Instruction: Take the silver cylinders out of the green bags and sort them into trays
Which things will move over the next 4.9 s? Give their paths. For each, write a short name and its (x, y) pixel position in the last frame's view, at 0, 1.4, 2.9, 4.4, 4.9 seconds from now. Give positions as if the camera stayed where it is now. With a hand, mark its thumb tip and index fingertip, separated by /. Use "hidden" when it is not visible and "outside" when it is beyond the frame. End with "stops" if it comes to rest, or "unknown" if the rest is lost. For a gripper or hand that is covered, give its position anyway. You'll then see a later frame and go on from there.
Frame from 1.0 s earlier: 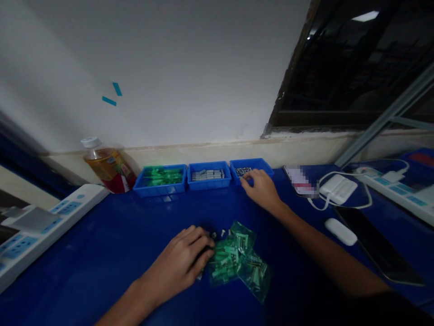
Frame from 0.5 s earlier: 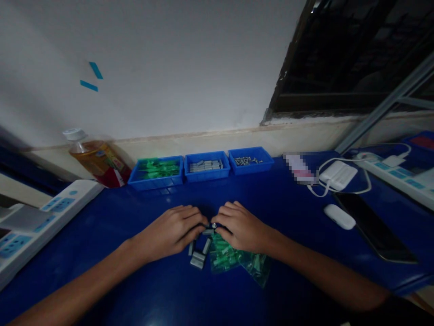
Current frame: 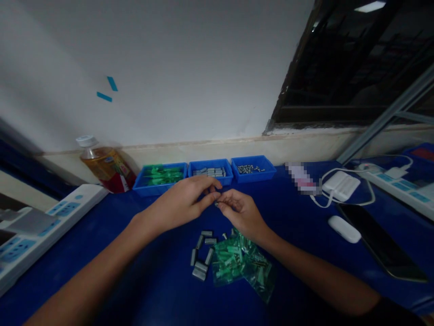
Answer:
small silver screw: (218, 200) (247, 162) hidden hidden hidden
small silver screw: (224, 236) (228, 230) (220, 204) hidden hidden
small silver screw: hidden hidden (233, 228) (227, 213) (242, 167)
left hand: (218, 197)/(222, 193) (227, 233)/(229, 232) (221, 207)/(221, 207) (226, 212)/(227, 215) (228, 213)/(228, 213)
right hand: (220, 204)/(221, 204) (246, 160)/(247, 160) (224, 205)/(223, 207) (230, 217)/(226, 213) (243, 172)/(245, 169)

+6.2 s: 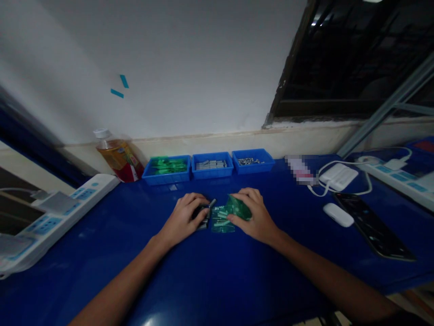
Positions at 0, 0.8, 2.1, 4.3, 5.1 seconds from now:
green plastic bag: (238, 207) (222, 206) (177, 164) hidden hidden
green plastic bag: hidden hidden (232, 209) (233, 191) (237, 189)
left hand: (207, 209)/(210, 205) (213, 221)/(221, 222) (173, 160)/(182, 160) (217, 199)/(211, 214) (234, 174)/(233, 193)
right hand: (229, 216)/(231, 198) (225, 209)/(225, 220) (229, 213)/(224, 204) (248, 200)/(241, 203) (244, 196)/(235, 186)

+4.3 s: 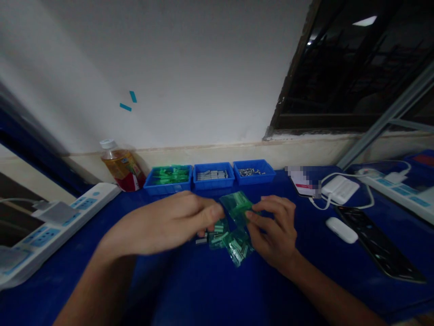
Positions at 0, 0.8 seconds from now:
left hand: (220, 216)/(214, 231) (236, 188)/(235, 206)
right hand: (250, 215)/(244, 219) (247, 210)/(237, 200)

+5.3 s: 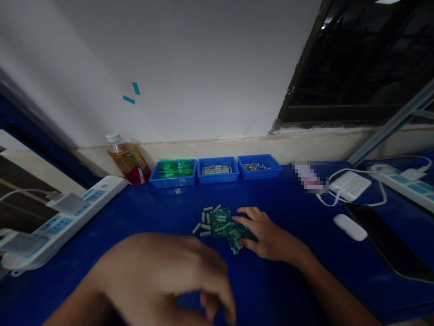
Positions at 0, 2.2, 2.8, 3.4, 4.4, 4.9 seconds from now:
green plastic bag: (239, 236) (212, 218) (211, 227) (217, 201) (175, 167) hidden
left hand: outside (201, 224)/(200, 222) (209, 220)/(212, 232) (209, 234)/(216, 223) (199, 243)/(195, 236) (192, 215)/(197, 218)
right hand: (241, 242)/(231, 220) (242, 232)/(231, 225) (223, 248)/(203, 247) (221, 203)/(223, 208) (185, 170)/(184, 172) (198, 227)/(188, 220)

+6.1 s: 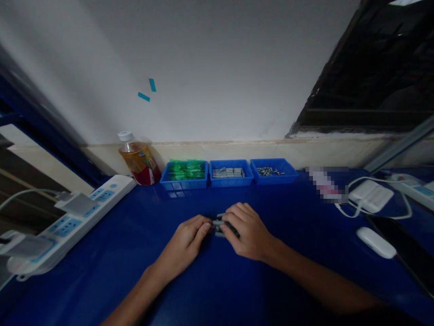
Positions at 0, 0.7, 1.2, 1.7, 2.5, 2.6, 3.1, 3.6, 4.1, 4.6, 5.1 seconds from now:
silver cylinder: (220, 235) (220, 237) (241, 174) hidden hidden hidden hidden hidden hidden hidden hidden
silver cylinder: (221, 215) (221, 215) (221, 215) (221, 215) (221, 217) (222, 216) (223, 215) (232, 165) hidden hidden hidden
silver cylinder: (224, 225) (224, 225) (224, 225) (224, 225) (224, 225) (224, 225) (224, 225) (226, 227) (228, 229) (234, 171) hidden
left hand: (210, 224)/(213, 235) (216, 230)/(214, 235) (221, 234)/(220, 227) (212, 225)/(207, 227) (215, 221)/(220, 215) (216, 219)/(219, 217) (217, 213)/(218, 220) (214, 227)/(223, 220) (224, 230)/(224, 237) (233, 213)/(230, 208) (223, 204)/(225, 201)
right hand: (223, 223)/(223, 222) (226, 249)/(221, 240) (242, 177)/(247, 171) (229, 237)/(225, 227) (234, 188)/(238, 171) (232, 205)/(231, 192) (225, 221)/(225, 217) (230, 167)/(233, 166) (234, 239)/(230, 226) (234, 174)/(235, 173) (230, 177)/(229, 175)

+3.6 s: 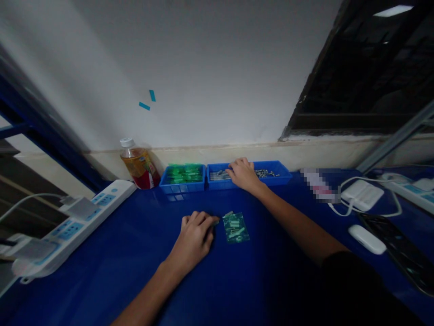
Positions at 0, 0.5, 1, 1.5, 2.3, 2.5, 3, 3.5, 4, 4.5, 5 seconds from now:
green plastic bag: (235, 227) (235, 227) (235, 227) (235, 227) (238, 230) (233, 229) (221, 206) (230, 211) (190, 151) (198, 163) (198, 170)
silver cylinder: (223, 229) (225, 231) (231, 174) hidden hidden hidden hidden hidden hidden hidden hidden
silver cylinder: hidden hidden hidden (222, 205) (232, 173) (228, 174) hidden hidden hidden hidden hidden
left hand: (212, 229)/(220, 221) (221, 230)/(221, 238) (230, 214)/(227, 210) (220, 206)/(222, 204) (237, 229)/(234, 218) (232, 225)/(228, 220) (215, 211)/(220, 209) (228, 219)/(230, 205) (185, 154)/(187, 151) (191, 166)/(196, 162) (194, 170)/(197, 173)
right hand: (227, 171)/(230, 170) (231, 239)/(227, 227) (230, 177)/(232, 176) (227, 180)/(226, 178) (235, 174)/(235, 176) (230, 174)/(230, 175) (226, 209)/(222, 207) (236, 219)/(238, 203) (232, 220)/(232, 205) (231, 220)/(228, 210) (230, 221)/(226, 216)

